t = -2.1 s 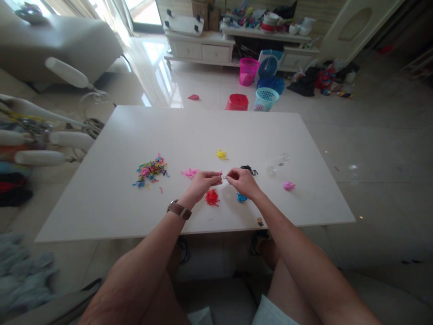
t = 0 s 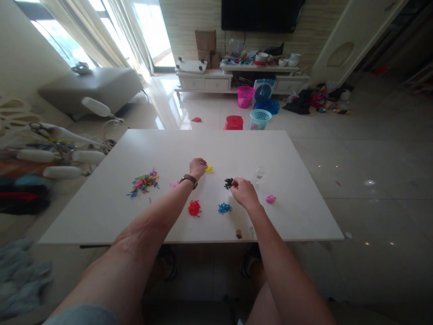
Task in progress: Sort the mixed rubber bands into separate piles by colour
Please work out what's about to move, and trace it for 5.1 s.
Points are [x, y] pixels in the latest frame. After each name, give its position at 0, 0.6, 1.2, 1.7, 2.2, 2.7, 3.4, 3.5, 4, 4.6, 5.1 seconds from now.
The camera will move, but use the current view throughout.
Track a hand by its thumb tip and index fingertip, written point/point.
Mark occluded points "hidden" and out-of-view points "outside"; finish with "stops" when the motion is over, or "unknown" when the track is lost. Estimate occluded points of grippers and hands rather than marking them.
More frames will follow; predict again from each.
left hand: [206, 168]/[207, 165] [148, 181]/[148, 180] [211, 175]/[214, 168] [209, 173]/[211, 170] [139, 193]/[137, 188] [136, 193]/[136, 194] [137, 196]/[137, 194] [136, 195]/[136, 194] [134, 190]/[135, 190] [138, 190]/[139, 191] [136, 180]/[135, 179]
right hand: [234, 187]/[231, 187] [231, 189]/[228, 190] [226, 193]/[225, 194] [229, 192]/[228, 195] [225, 197]/[224, 199] [223, 198]/[223, 201] [222, 200]/[222, 202] [222, 200]/[222, 202] [221, 202]/[221, 203] [220, 204]/[220, 205] [220, 205]/[219, 206]

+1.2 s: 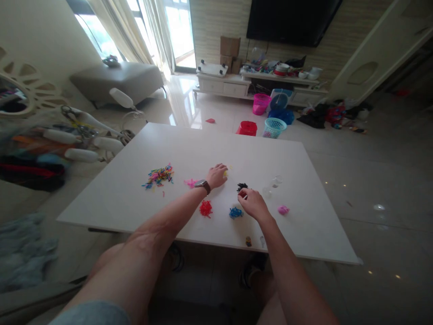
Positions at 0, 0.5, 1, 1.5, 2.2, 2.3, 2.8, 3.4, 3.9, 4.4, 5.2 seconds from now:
small bunch of mixed rubber bands: hidden hidden hidden hidden hidden hidden hidden hidden [151, 177] [210, 194] [222, 197]
left hand: [224, 178]/[228, 172] [223, 175]/[224, 173] [153, 186]/[151, 180] [150, 186]/[150, 186] [150, 189]/[150, 186] [149, 187]/[149, 186] [149, 182]/[149, 182] [152, 182]/[152, 183] [153, 173]/[153, 171] [215, 186]/[216, 184] [226, 192]/[229, 189]
right hand: [240, 198]/[238, 199] [242, 198]/[241, 200] [238, 202]/[236, 204] [236, 203]/[235, 205] [234, 205]/[234, 206] [234, 205]/[233, 206] [233, 206]/[233, 208] [232, 208]/[232, 209] [232, 209]/[230, 210] [233, 189]/[232, 193] [236, 188]/[237, 187]

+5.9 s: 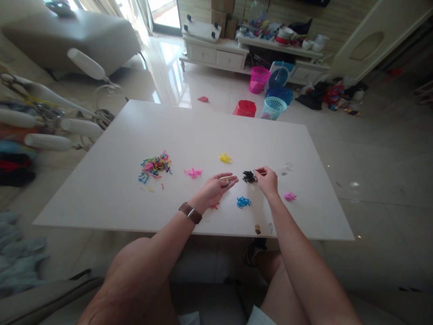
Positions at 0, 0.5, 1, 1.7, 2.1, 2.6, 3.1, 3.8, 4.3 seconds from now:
small bunch of mixed rubber bands: [226, 182] [227, 184] [231, 186] [232, 188] [228, 188] [221, 174] [227, 170] [239, 186] hidden
left hand: [229, 184]/[232, 175] [229, 186]/[232, 175] [234, 187]/[233, 175] [232, 191]/[234, 177] [233, 183]/[235, 181] [226, 167]/[223, 166] [228, 165]/[228, 160] [241, 188]/[241, 182] [244, 188]/[242, 188]
right hand: [255, 171]/[255, 172] [255, 171]/[252, 171] [233, 184]/[230, 182] [237, 184]/[237, 186] [238, 179]/[237, 180] [243, 178]/[243, 175] [249, 176]/[248, 176] [242, 186]/[241, 188] [249, 193]/[248, 193]

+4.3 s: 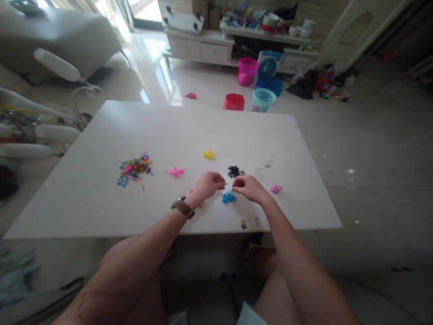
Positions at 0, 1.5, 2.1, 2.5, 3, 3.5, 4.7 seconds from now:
left hand: [227, 184]/[226, 184] [144, 188]/[142, 188] [141, 181]/[141, 183] [140, 181]/[141, 180] [140, 180]/[144, 179] [169, 171]/[168, 173] [193, 176]/[189, 173]
right hand: [233, 189]/[233, 189] [223, 184]/[223, 187] [223, 185]/[222, 188] [224, 185]/[223, 189] [223, 187]/[222, 190] [216, 183]/[216, 186] [198, 191]/[197, 191]

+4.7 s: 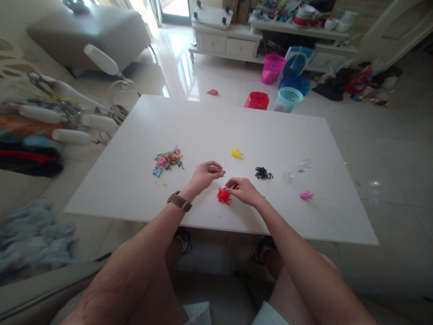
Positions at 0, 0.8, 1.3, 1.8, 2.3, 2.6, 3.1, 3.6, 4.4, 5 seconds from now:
left hand: [228, 174]/[222, 171] [233, 180]/[228, 175] [223, 178]/[220, 175] [203, 172]/[204, 170] [203, 171]/[204, 168] [206, 174]/[210, 172] [204, 175]/[208, 173] [193, 167]/[194, 166] [159, 173]/[156, 171] [182, 162]/[179, 165]
right hand: [228, 189]/[226, 189] [229, 180]/[228, 177] [233, 179]/[230, 177] [235, 180]/[233, 179] [234, 182]/[234, 183] [231, 186]/[230, 188] [229, 185]/[230, 188] [280, 186]/[258, 183] [257, 166]/[256, 162] [250, 168]/[251, 166]

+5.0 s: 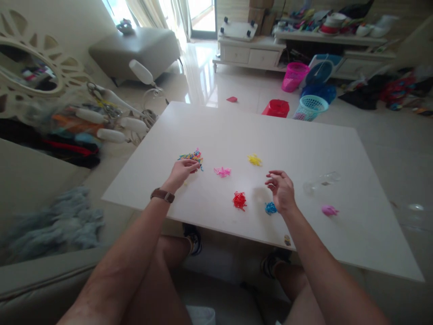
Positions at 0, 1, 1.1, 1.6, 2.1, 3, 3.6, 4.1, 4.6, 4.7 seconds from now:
blue rubber band: hidden [252, 179] [252, 180] [258, 178] [268, 182] hidden hidden hidden hidden hidden
small bunch of blue and mixed rubber bands: hidden hidden hidden hidden hidden hidden hidden [191, 163] [224, 168] [235, 175]
left hand: [203, 164]/[200, 166] [237, 175]/[236, 172] [229, 171]/[227, 169] [221, 169]/[219, 166] [227, 173]/[226, 170] [201, 168]/[202, 168] [187, 172]/[189, 169] [193, 163]/[192, 163] [226, 170]/[222, 171] [237, 178]/[233, 178]
right hand: [269, 175]/[270, 173] [252, 181]/[254, 182] [253, 182]/[254, 183] [259, 180]/[260, 181] [268, 184]/[269, 183] [275, 198]/[270, 196] [274, 196]/[273, 193] [273, 194]/[271, 193] [256, 186]/[256, 187] [252, 184]/[250, 182]

